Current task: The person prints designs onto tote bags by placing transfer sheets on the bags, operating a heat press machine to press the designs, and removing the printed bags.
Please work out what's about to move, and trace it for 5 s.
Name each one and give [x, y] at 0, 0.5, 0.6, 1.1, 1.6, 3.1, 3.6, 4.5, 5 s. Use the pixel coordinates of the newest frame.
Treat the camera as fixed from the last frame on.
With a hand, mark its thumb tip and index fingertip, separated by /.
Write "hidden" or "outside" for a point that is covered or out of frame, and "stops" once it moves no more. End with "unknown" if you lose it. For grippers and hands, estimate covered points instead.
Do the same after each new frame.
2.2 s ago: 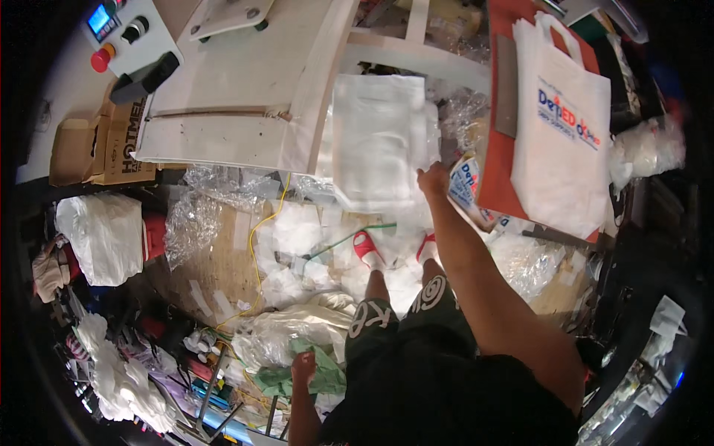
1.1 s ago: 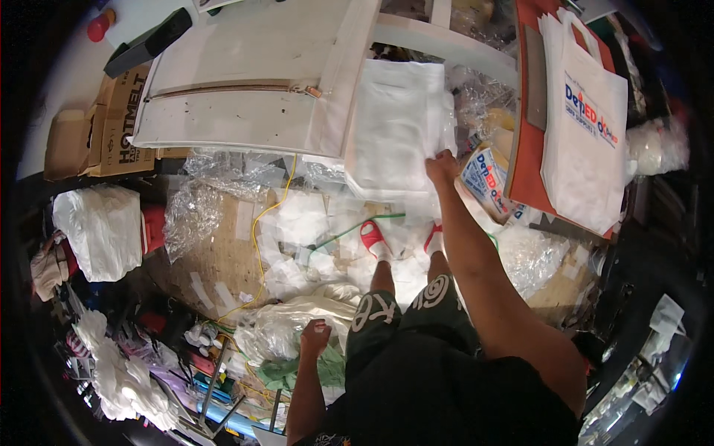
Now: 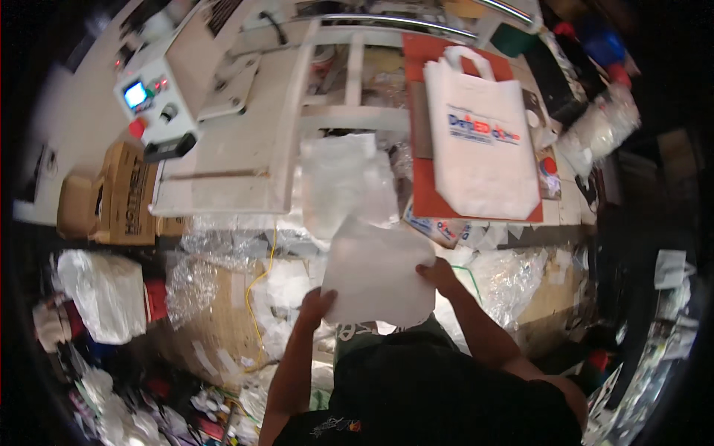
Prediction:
white tote bag: [377, 273] [483, 197] [539, 101] [470, 143] [478, 144] [488, 143] stops
left hand: [337, 293]/[339, 294] [427, 144]/[434, 95] [515, 23]/outside [433, 146]/[429, 128] [456, 151]/[455, 129] [369, 353]/[359, 339] [392, 303]/[386, 288] [445, 132]/[441, 133] [435, 125]/[424, 123]
right hand: [415, 267]/[420, 265] [573, 176]/[564, 158] [622, 119]/[617, 106] [516, 148]/[514, 140] [518, 152]/[519, 139] [447, 226]/[450, 218] [464, 212]/[466, 204] [550, 199]/[553, 189] [518, 281]/[522, 280]

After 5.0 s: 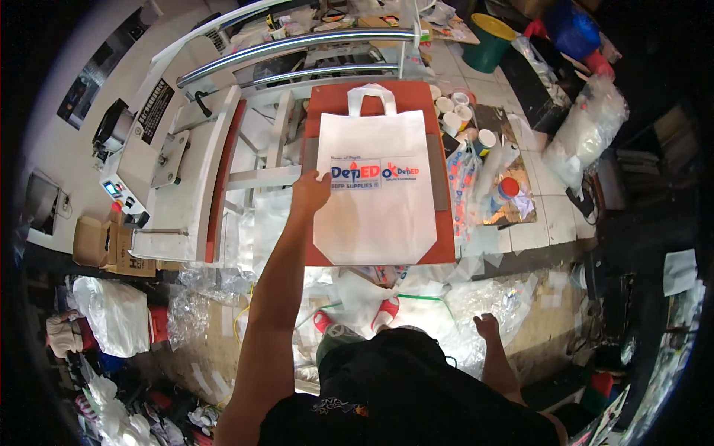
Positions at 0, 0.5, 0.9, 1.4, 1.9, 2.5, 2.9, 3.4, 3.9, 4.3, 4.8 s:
white tote bag: [281, 237] [281, 237] [281, 237] [281, 237] [281, 237] [281, 237] [281, 237] [281, 237] [281, 237] [276, 236] [263, 261]
heat press head with control panel: [170, 178] [170, 178] [181, 166] [244, 160] [355, 151] [378, 160] stops
clear logo transfer sheet: [374, 174] [348, 182] [348, 182] [348, 182] hidden hidden hidden hidden hidden hidden hidden
clear logo transfer sheet: hidden hidden hidden [180, 197] [180, 197] [180, 197] [189, 194] [185, 272] hidden hidden hidden
left hand: [326, 179]/[319, 178] [142, 233]/[132, 222] [168, 222]/[157, 215] [217, 265]/[209, 246] [234, 314]/[231, 307] [193, 315]/[192, 310] [193, 338]/[194, 336] [193, 328]/[195, 328] [199, 337]/[200, 335] [210, 350]/[211, 347] [247, 289]/[251, 288]
right hand: [473, 317]/[482, 316] [476, 328]/[476, 335] [449, 288]/[457, 281] [228, 231]/[233, 210] [331, 219]/[334, 214] [228, 245]/[228, 236] [214, 178]/[218, 171] [213, 285]/[214, 281] [333, 307]/[349, 311] [315, 261]/[332, 257] [300, 299]/[308, 291]

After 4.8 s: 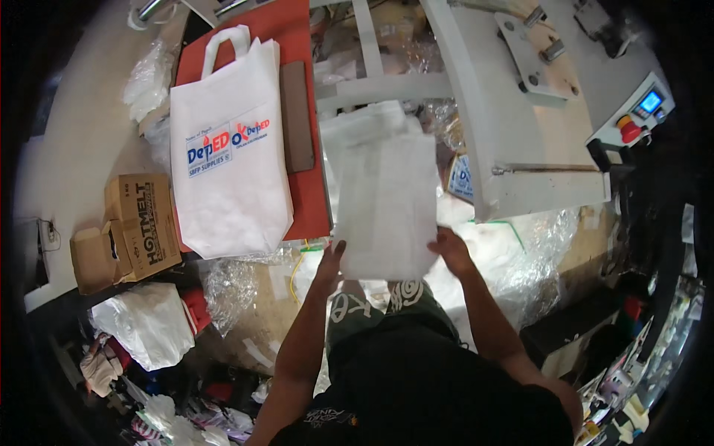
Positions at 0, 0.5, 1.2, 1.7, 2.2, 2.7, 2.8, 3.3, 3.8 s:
white tote bag: [386, 209] [380, 313] hidden [214, 163] [203, 162] [207, 159] [209, 157] [210, 157] [215, 154]
left hand: [343, 248]/[337, 244] [334, 308]/[323, 258] unknown
right hand: [427, 246]/[430, 232] [452, 273]/[460, 243] unknown

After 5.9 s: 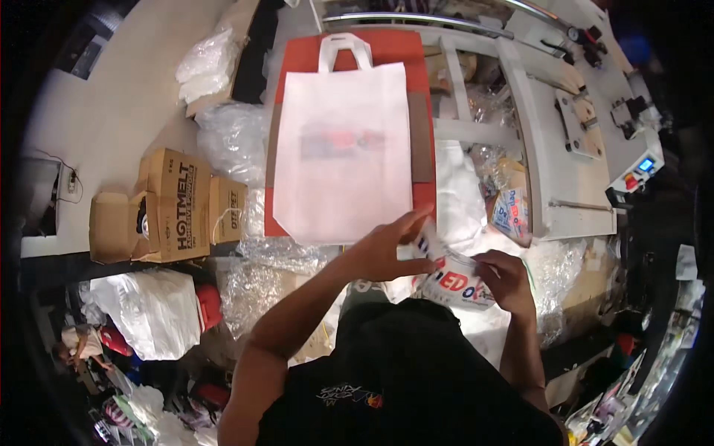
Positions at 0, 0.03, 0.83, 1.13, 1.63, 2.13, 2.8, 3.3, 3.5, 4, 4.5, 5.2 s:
heat press head with control panel: [578, 139] [578, 139] [578, 139] [578, 139] [595, 138] [542, 120] [358, 100] [329, 108] stops
clear logo transfer sheet: hidden hidden hidden hidden hidden hidden [602, 196] [602, 196] [602, 196] [580, 159] [597, 184] hidden
clear logo transfer sheet: [455, 279] [451, 277] [355, 136] [348, 137] [343, 137] [343, 137] hidden hidden hidden hidden hidden hidden
left hand: [428, 254]/[428, 198] [422, 258]/[423, 209] [317, 125]/[307, 112] [287, 125]/[280, 117] [244, 254]/[244, 253] [299, 302]/[298, 303] [379, 355]/[375, 353] [388, 366]/[386, 364] [370, 345]/[370, 344] [405, 334]/[405, 334] [419, 341]/[418, 344] [400, 378]/[399, 379]
right hand: [483, 270]/[478, 260] [477, 266]/[472, 256] [491, 285]/[503, 276] [542, 270]/[554, 265] [602, 188]/[610, 189] [557, 200]/[570, 182] [404, 192]/[404, 171] [472, 229]/[477, 227] [541, 243]/[543, 244] [588, 163]/[590, 156] [583, 199]/[584, 194] [466, 218]/[478, 213]

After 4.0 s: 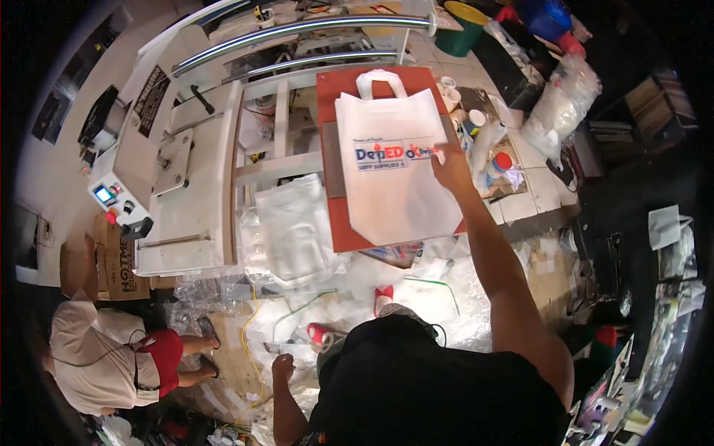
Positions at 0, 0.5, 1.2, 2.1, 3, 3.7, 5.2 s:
white tote bag: [293, 229] [293, 229] [293, 229] [288, 247] [345, 302] [425, 62] [408, 162]
clear logo transfer sheet: [396, 155] [398, 175] hidden hidden hidden hidden hidden
left hand: [285, 362]/[287, 363] [301, 370]/[303, 373] [290, 405]/[293, 406] [279, 363]/[277, 361] [298, 314]/[294, 319] [340, 129]/[333, 104] [393, 179]/[384, 150]
right hand: [430, 156]/[433, 147] [423, 199]/[422, 194] [333, 249]/[346, 241] [322, 258]/[327, 249] [392, 291]/[396, 290] [501, 130]/[505, 125] [429, 185]/[425, 146]

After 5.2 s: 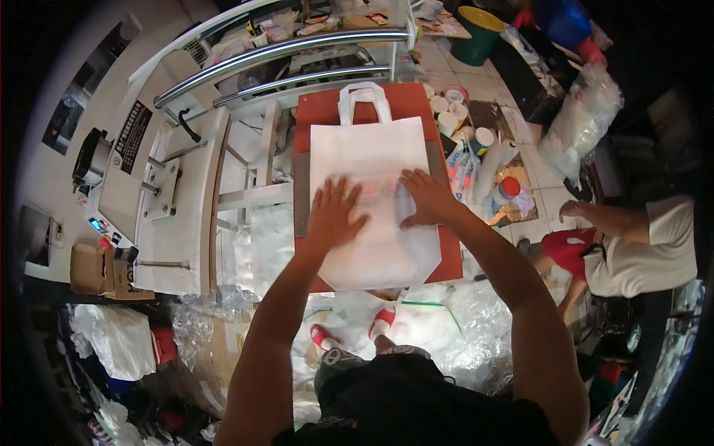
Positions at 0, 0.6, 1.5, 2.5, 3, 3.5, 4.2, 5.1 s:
heat press head with control panel: [160, 203] [160, 203] [160, 203] [160, 203] [160, 203] [160, 203] [162, 195] [328, 166]
clear logo transfer sheet: hidden hidden hidden [366, 209] [378, 187] [379, 181] [379, 181] hidden
left hand: [363, 217]/[354, 185] [289, 315]/[288, 302] [292, 397]/[289, 390] [326, 221]/[325, 217] [341, 192]/[335, 190] [210, 214]/[201, 209] [161, 260]/[150, 251] [210, 361]/[207, 363]
right hand: [406, 223]/[404, 178] [376, 302]/[373, 296] [398, 271]/[400, 262] [486, 267]/[488, 254] [476, 340]/[481, 337] [490, 343]/[492, 339] [498, 271]/[502, 268] [293, 233]/[309, 227]

